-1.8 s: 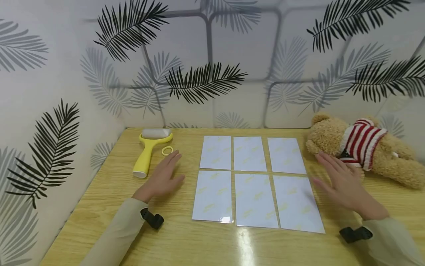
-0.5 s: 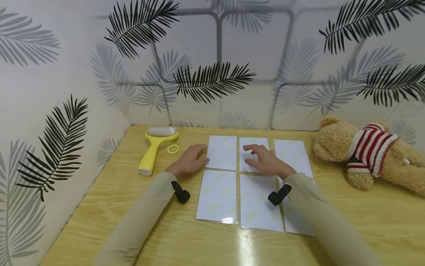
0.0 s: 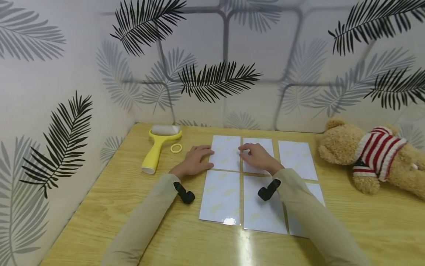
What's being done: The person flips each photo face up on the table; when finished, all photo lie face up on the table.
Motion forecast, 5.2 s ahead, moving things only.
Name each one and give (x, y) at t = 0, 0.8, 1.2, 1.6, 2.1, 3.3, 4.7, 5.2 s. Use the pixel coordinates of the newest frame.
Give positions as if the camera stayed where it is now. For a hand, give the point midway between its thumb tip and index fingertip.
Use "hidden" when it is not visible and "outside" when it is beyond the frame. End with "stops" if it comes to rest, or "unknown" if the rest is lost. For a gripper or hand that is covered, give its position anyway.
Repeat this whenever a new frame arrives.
photo of a potted plant: (225, 153) (225, 151) (226, 149) (224, 146) (221, 145) (223, 148) (226, 152) (226, 152)
left hand: (214, 156) (215, 156) (215, 156) (209, 146) (209, 143) (221, 136) (222, 155) (223, 155)
right hand: (238, 150) (238, 141) (230, 145) (229, 143) (227, 143) (228, 131) (235, 148) (233, 149)

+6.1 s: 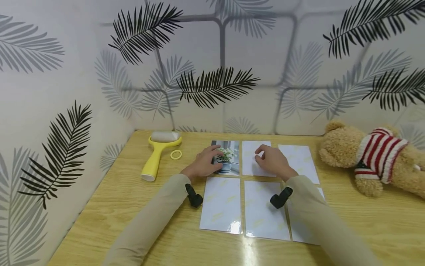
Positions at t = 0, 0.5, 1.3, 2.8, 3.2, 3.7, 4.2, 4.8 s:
photo of pink flowers: (256, 158) (256, 158) (260, 158) (257, 150) (257, 151) (262, 154) (264, 153) (271, 158)
left hand: (225, 157) (244, 161) (252, 167) (243, 142) (250, 140) (254, 139) (263, 150) (264, 164)
right hand: (254, 154) (269, 156) (273, 152) (264, 149) (261, 152) (260, 145) (266, 137) (274, 146)

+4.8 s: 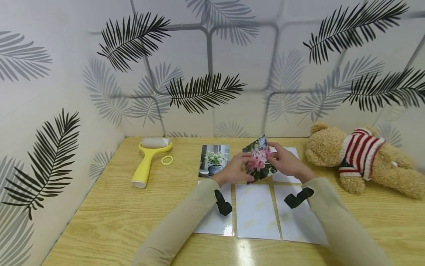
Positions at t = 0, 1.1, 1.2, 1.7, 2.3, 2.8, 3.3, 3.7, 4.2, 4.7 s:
photo of pink flowers: (259, 160) (250, 163) (250, 163) (250, 163) (248, 160) stops
left hand: (254, 166) (242, 167) (242, 167) (242, 167) (256, 165) (272, 166) (275, 171) (274, 170) (273, 164) (266, 151)
right hand: (263, 148) (258, 160) (257, 160) (257, 162) (285, 164) (296, 168) (296, 166) (296, 161) (292, 160) (292, 158)

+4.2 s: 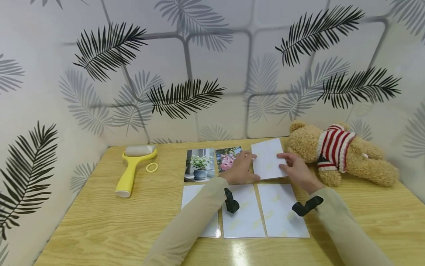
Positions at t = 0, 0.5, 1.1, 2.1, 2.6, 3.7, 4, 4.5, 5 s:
left hand: (257, 164) (249, 151) (252, 147) (262, 162) (260, 171) (257, 169) (245, 171) (212, 194) (193, 212)
right hand: (274, 158) (274, 157) (264, 158) (270, 145) (274, 158) (268, 166) (267, 169) (241, 182) (219, 190)

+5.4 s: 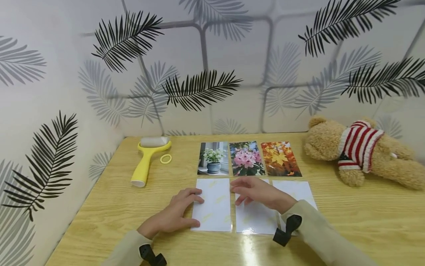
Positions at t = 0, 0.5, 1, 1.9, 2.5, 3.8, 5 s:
photo of red flowers: (212, 205) (211, 202) (210, 201) (203, 196) (201, 201) (209, 204) (212, 207)
left hand: (204, 206) (204, 206) (203, 205) (192, 179) (195, 180) (209, 191) (210, 205)
right hand: (232, 182) (224, 185) (219, 188) (216, 187) (212, 196) (212, 178) (222, 193)

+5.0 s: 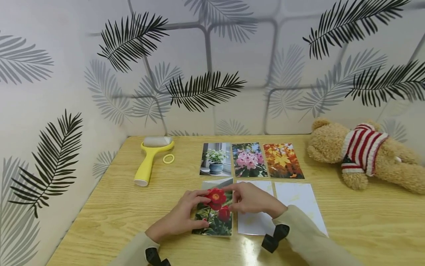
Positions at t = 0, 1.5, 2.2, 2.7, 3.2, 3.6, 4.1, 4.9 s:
photo with white back: (257, 211) (257, 211) (257, 211) (259, 205) (261, 208) (262, 204) (259, 195) (254, 197)
left hand: (212, 206) (223, 195) (245, 208) (247, 212) (247, 212) (246, 202) (238, 177) (243, 176)
right hand: (225, 194) (256, 186) (263, 188) (263, 178) (259, 196) (260, 191) (261, 182) (254, 185)

